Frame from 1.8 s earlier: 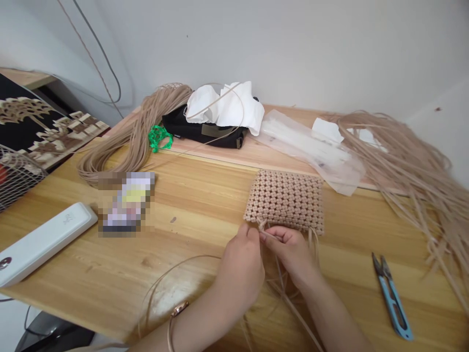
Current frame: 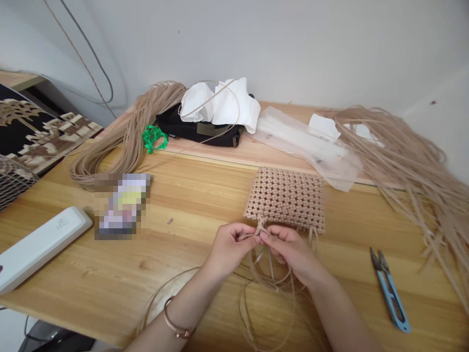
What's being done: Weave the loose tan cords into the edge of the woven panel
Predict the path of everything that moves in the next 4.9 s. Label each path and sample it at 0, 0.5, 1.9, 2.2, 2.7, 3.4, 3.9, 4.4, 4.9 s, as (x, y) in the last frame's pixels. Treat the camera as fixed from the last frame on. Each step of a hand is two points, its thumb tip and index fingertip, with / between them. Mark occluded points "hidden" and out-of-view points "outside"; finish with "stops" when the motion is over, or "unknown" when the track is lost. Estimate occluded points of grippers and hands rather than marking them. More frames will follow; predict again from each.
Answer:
left hand: (266, 239)/(261, 235) (269, 239)/(259, 233) (263, 232)/(262, 248) (255, 232)/(257, 245) (253, 231)/(257, 243) (266, 228)/(269, 241) (266, 228)/(264, 240) (270, 231)/(266, 241) (270, 233)/(266, 240)
right hand: (261, 231)/(263, 243) (262, 232)/(264, 243) (262, 228)/(268, 246) (263, 229)/(267, 245) (263, 230)/(266, 246) (269, 231)/(267, 244) (265, 238)/(263, 246) (269, 238)/(267, 246) (278, 238)/(273, 238)

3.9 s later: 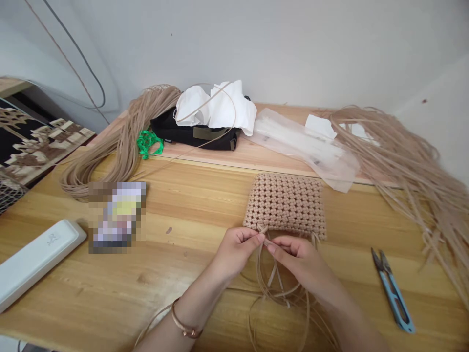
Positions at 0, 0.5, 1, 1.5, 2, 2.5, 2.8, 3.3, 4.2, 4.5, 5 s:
left hand: (268, 235)/(266, 247) (273, 238)/(268, 248) stops
right hand: (267, 245)/(265, 252) (272, 245)/(269, 252) (281, 245)/(275, 244) (279, 247)/(272, 248) (275, 236)/(261, 247) (253, 254)/(255, 255) (256, 254)/(257, 258) (268, 252)/(271, 242) (269, 251)/(263, 253) (269, 251)/(270, 258) (265, 237)/(268, 257)

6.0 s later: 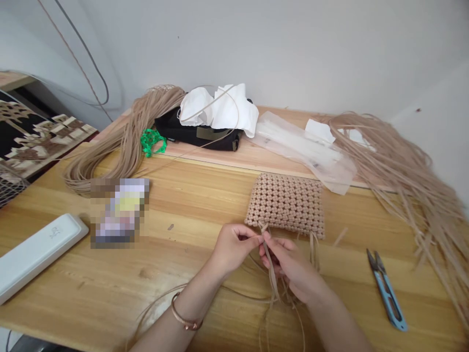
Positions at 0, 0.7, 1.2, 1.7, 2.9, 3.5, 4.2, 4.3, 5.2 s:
left hand: (268, 236)/(267, 252) (259, 239)/(257, 243) (255, 243)/(250, 250) (225, 260)/(217, 273) unknown
right hand: (263, 230)/(262, 254) (261, 231)/(256, 248) (261, 232)/(261, 244) (263, 231)/(262, 243) (267, 227)/(267, 240) (266, 228)/(263, 237) (270, 228)/(265, 235) (273, 230)/(265, 233) (278, 238)/(275, 244)

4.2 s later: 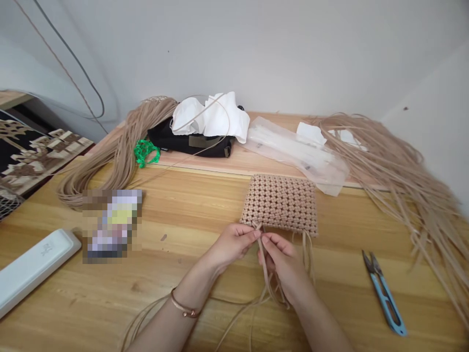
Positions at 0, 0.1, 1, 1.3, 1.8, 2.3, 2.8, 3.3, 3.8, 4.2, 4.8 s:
left hand: (265, 230)/(256, 246) (264, 230)/(259, 248) (266, 233)/(252, 247) (266, 232)/(251, 248) (267, 232)/(258, 248) (259, 242)/(253, 252) (261, 243)/(257, 245) (252, 249)/(256, 246) (254, 262)/(260, 249) (252, 263)/(261, 249) (234, 269)/(262, 251)
right hand: (262, 234)/(258, 242) (264, 236)/(258, 240) (269, 245)/(268, 250) (269, 245)/(268, 248) (263, 240)/(266, 246) (257, 240)/(257, 237) (259, 237)/(259, 238) (253, 236)/(259, 246) (256, 235)/(262, 245) (255, 235)/(263, 246) (256, 238)/(258, 243)

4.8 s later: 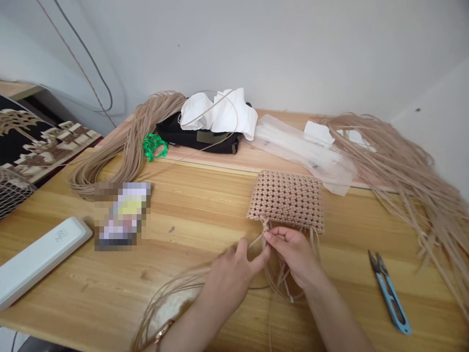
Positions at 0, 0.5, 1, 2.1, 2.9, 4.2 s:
left hand: (241, 263)/(269, 246) (240, 267)/(264, 244) (267, 256)/(262, 234) (254, 235)/(265, 240) (253, 230)/(253, 237) (265, 253)/(266, 249)

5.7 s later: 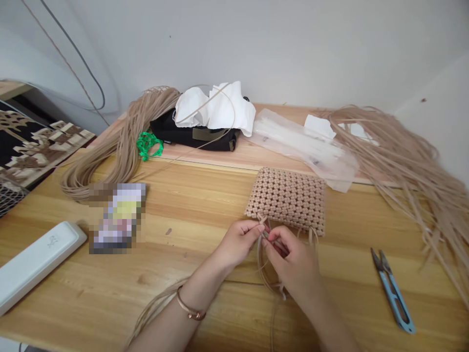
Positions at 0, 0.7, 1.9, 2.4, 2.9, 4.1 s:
left hand: (270, 225)/(268, 238) (270, 231)/(271, 233) (269, 229)/(271, 231) (269, 229)/(271, 230) (269, 230)/(271, 231) (273, 231)/(275, 231)
right hand: (266, 241)/(270, 243) (271, 241)/(274, 251) (280, 239)/(273, 239) (275, 239)/(273, 239) (281, 244)/(276, 241) (279, 244)/(274, 231)

